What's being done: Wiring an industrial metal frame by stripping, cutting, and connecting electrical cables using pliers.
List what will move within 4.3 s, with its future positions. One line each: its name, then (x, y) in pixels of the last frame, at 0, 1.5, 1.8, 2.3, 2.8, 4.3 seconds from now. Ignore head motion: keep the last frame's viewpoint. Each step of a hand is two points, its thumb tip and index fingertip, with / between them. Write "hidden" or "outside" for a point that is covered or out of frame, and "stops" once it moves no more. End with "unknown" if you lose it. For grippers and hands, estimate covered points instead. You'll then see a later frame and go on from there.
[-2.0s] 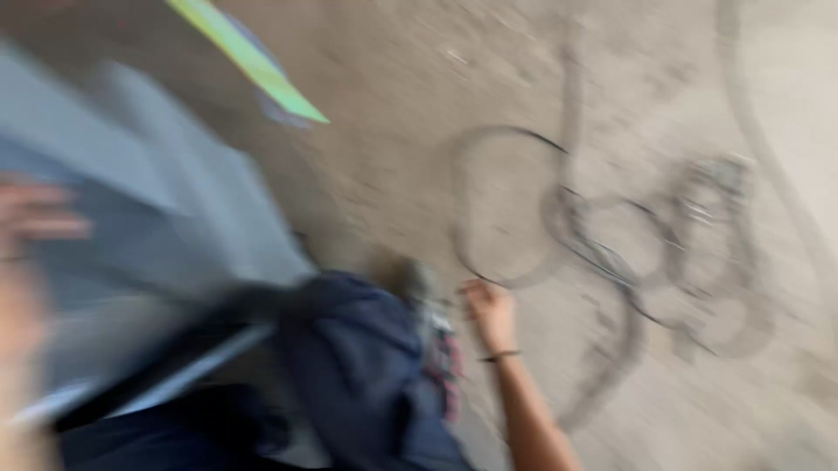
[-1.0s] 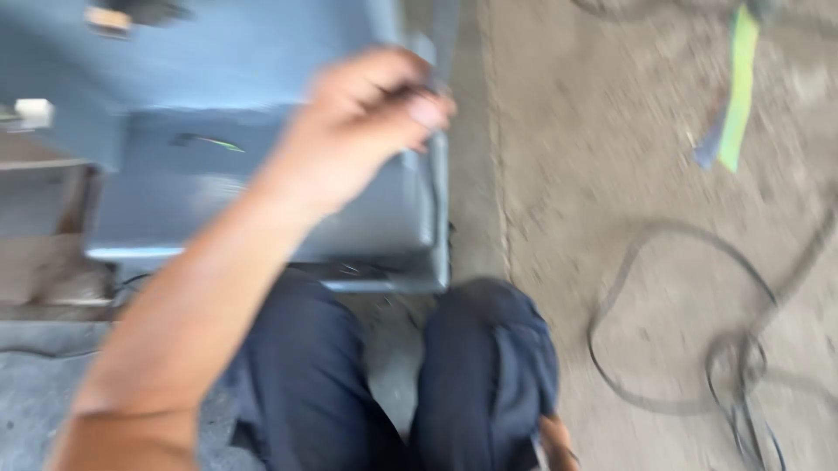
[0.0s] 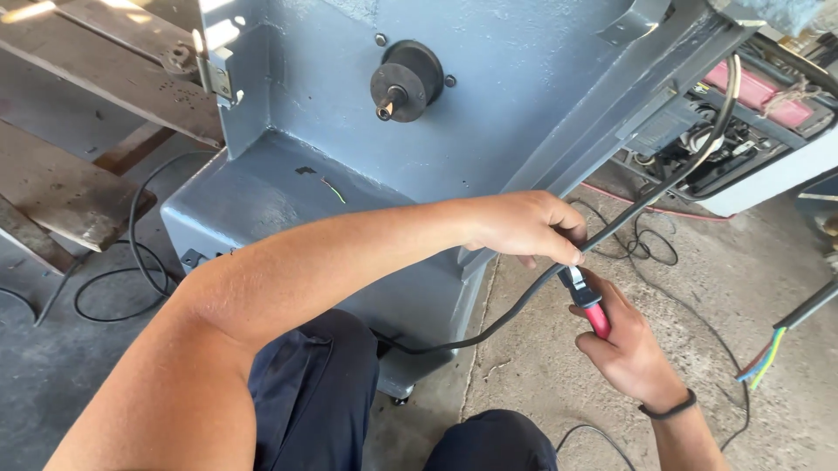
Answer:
red and black cutting pliers: (585, 298) (592, 275) (596, 278) (600, 285) (589, 290) (568, 276)
thick black power cable: (592, 243) (611, 234) (610, 235) (627, 234) (625, 232) (615, 231)
left hand: (579, 258)/(571, 260) (582, 241)/(579, 240) (582, 243)/(583, 242) (588, 269)/(598, 244) (548, 274)/(557, 270) (538, 253)/(552, 254)
right hand: (581, 339)/(579, 274) (595, 323)/(593, 252) (606, 320)/(593, 255) (608, 327)/(590, 268) (605, 329)/(594, 296) (558, 325)/(550, 291)

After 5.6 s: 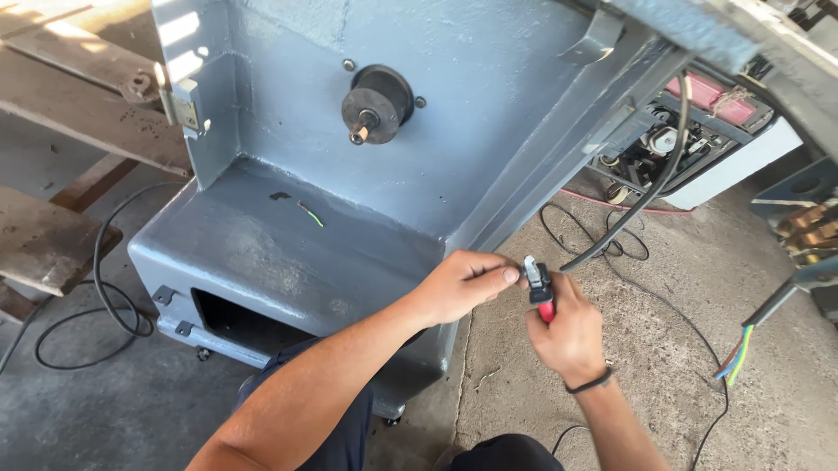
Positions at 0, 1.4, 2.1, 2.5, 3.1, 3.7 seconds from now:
red and black cutting pliers: (540, 289) (485, 385) (499, 392) (496, 395) (500, 393) (504, 397)
thick black power cable: (635, 209) (620, 204) (627, 189) (660, 168) (611, 164) (646, 186)
left hand: (511, 273)/(523, 285) (282, 380)/(274, 384) (638, 257)/(640, 218) (653, 241)/(689, 235) (538, 220)/(626, 224) (678, 211)/(668, 185)
right hand: (540, 311)/(535, 285) (496, 408)/(499, 401) (509, 417)/(516, 412) (507, 418)/(508, 412) (501, 409)/(500, 406) (511, 418)/(508, 410)

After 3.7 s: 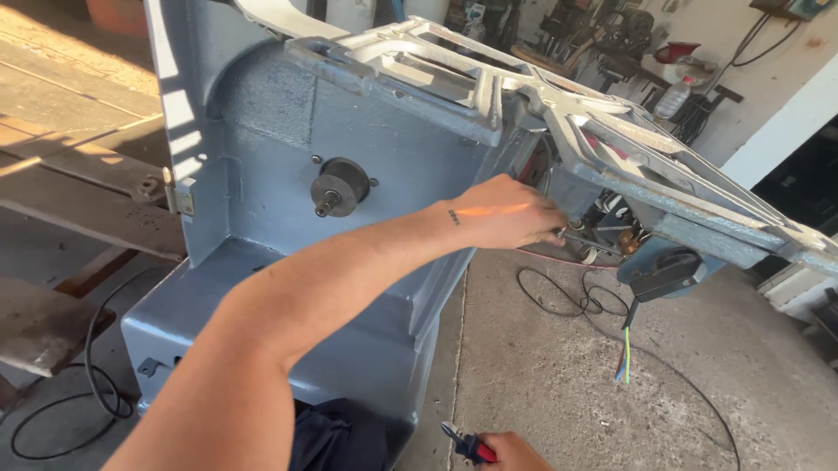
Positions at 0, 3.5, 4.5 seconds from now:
thick black power cable: (558, 230) (615, 261) (601, 257)
left hand: (561, 241)/(554, 222) (579, 280)/(584, 280) (566, 260)/(571, 259)
right hand: (476, 467)/(473, 459) (458, 445)/(459, 447) outside/(492, 470)

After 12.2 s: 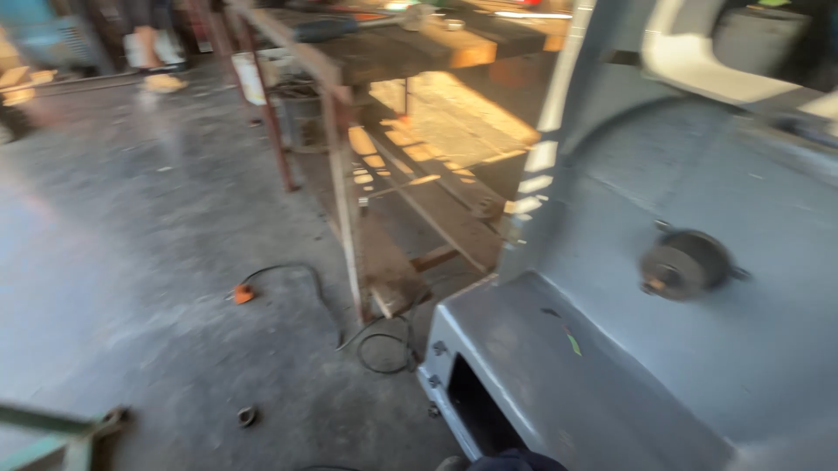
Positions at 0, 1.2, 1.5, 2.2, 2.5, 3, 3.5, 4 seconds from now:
right hand: (614, 458)/(612, 442) outside outside outside outside outside outside outside

